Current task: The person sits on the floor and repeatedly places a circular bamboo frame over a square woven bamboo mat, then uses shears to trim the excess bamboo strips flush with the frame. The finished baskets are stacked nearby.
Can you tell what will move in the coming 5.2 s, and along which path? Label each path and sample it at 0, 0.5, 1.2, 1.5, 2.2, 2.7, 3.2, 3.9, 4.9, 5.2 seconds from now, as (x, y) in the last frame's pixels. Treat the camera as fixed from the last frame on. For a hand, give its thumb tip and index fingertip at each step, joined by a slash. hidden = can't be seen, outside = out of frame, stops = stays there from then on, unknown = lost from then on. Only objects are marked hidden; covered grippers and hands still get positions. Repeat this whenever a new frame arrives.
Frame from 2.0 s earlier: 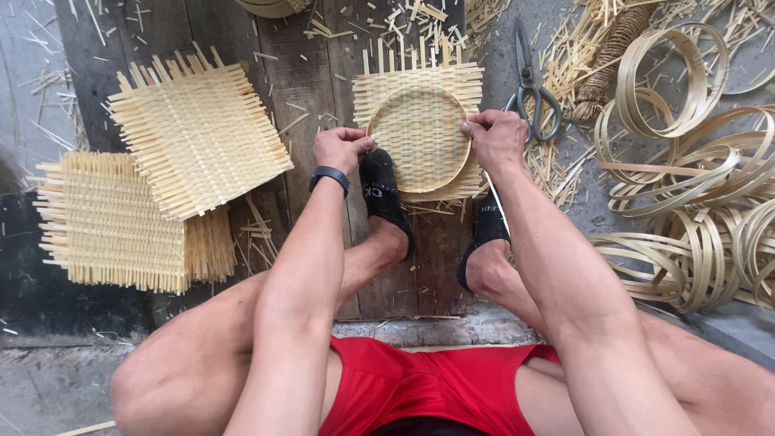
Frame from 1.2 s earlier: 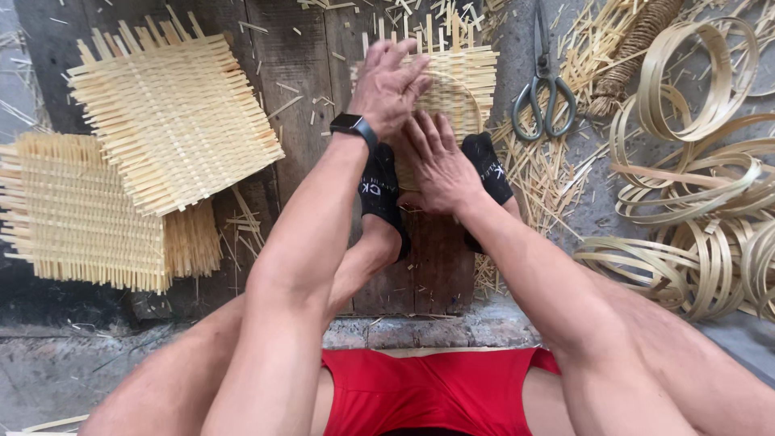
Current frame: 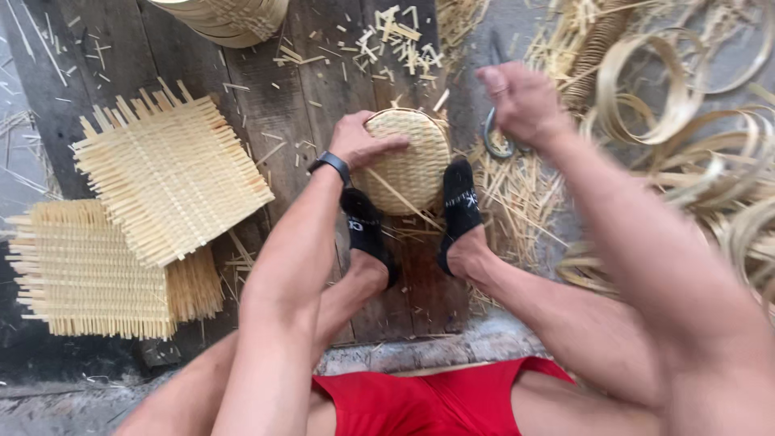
circular bamboo hoop frame: (402, 161) (397, 159) (410, 175) (405, 172) (410, 174) (411, 176) (410, 178) stops
woven bamboo mat: (402, 161) (397, 159) (412, 172) (408, 171) (413, 171) (414, 175) (411, 179) (406, 179) stops
round wooden mold with knob: hidden (395, 158) (410, 175) (405, 172) (410, 174) (410, 176) stops
large metal shears: (504, 103) (504, 103) (516, 142) (504, 160) (480, 166) (482, 155) (475, 148) (465, 147) (468, 148) (460, 147)
left hand: (401, 129)/(387, 115) (391, 210)/(406, 196) (429, 200)/(432, 151) (432, 195)/(397, 144) (440, 186)/(405, 145) (432, 198)/(414, 148) (421, 210)/(427, 157) (429, 198)/(398, 149) (433, 206)/(408, 145) (429, 206)/(419, 150)
right hand: (485, 70)/(478, 79) (511, 152)/(517, 142) (500, 172)/(510, 167) (471, 179)/(474, 196) (497, 187)/(518, 174) (506, 160)/(519, 159) (494, 153)/(513, 146) (493, 156)/(503, 152) (491, 149)/(507, 147) (480, 156)/(501, 145)

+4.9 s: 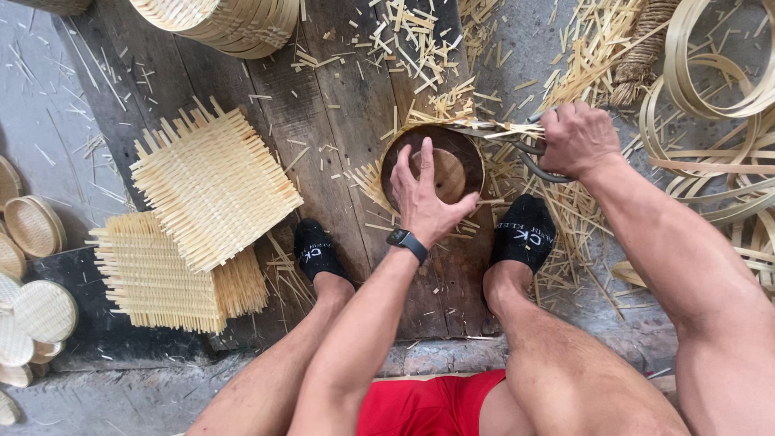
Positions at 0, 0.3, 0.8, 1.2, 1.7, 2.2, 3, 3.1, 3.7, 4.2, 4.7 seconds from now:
circular bamboo hoop frame: (434, 171) (435, 173) (436, 176) (437, 175) (441, 175) (442, 176) (441, 179) (441, 180) (445, 191) (442, 191) (441, 185)
round wooden mold with knob: (434, 172) (436, 174) (437, 177) (437, 176) (441, 177) (442, 177) (441, 181) (442, 181) (443, 197) (439, 194) (438, 185)
large metal shears: (506, 133) (495, 133) (508, 135) (511, 136) (516, 134) (506, 133) (513, 123) (526, 109) (583, 89) stops
left hand: (467, 200)/(434, 138) (463, 201)/(447, 140) (457, 215)/(461, 152) (465, 207)/(449, 145) (458, 213)/(468, 159) (467, 207)/(465, 150) (442, 220)/(471, 173) (445, 220)/(471, 169) (446, 143)/(435, 139) (390, 157)/(385, 156) (391, 180)/(389, 177)
right hand: (536, 131)/(557, 127) (523, 140)/(549, 125) (546, 136)/(558, 135) (543, 135)/(559, 133) (535, 138)/(564, 123) (523, 150)/(565, 129) (529, 139)/(567, 139) (533, 128)/(576, 124) (477, 172)/(482, 170) (481, 180)/(495, 171) (481, 181)/(484, 175)

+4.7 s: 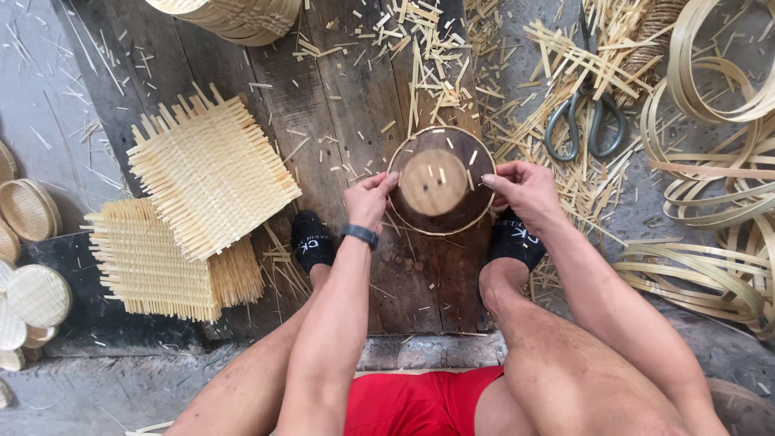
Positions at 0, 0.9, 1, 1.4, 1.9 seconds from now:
circular bamboo hoop frame: (441, 180) (445, 164) (441, 162) (395, 148) (419, 73)
woven bamboo mat: hidden hidden hidden (395, 148) (419, 73)
round wooden mold with knob: (438, 180) (455, 166) (454, 163) (496, 206) (478, 213)
left hand: (391, 174)/(389, 171) (419, 174)/(414, 147) (402, 172)/(403, 148) (354, 120)/(340, 115) (398, 140)/(418, 126)
right hand: (482, 177)/(484, 172) (434, 188)/(475, 130) (451, 188)/(478, 132) (535, 208)/(499, 191) (512, 217)/(481, 186)

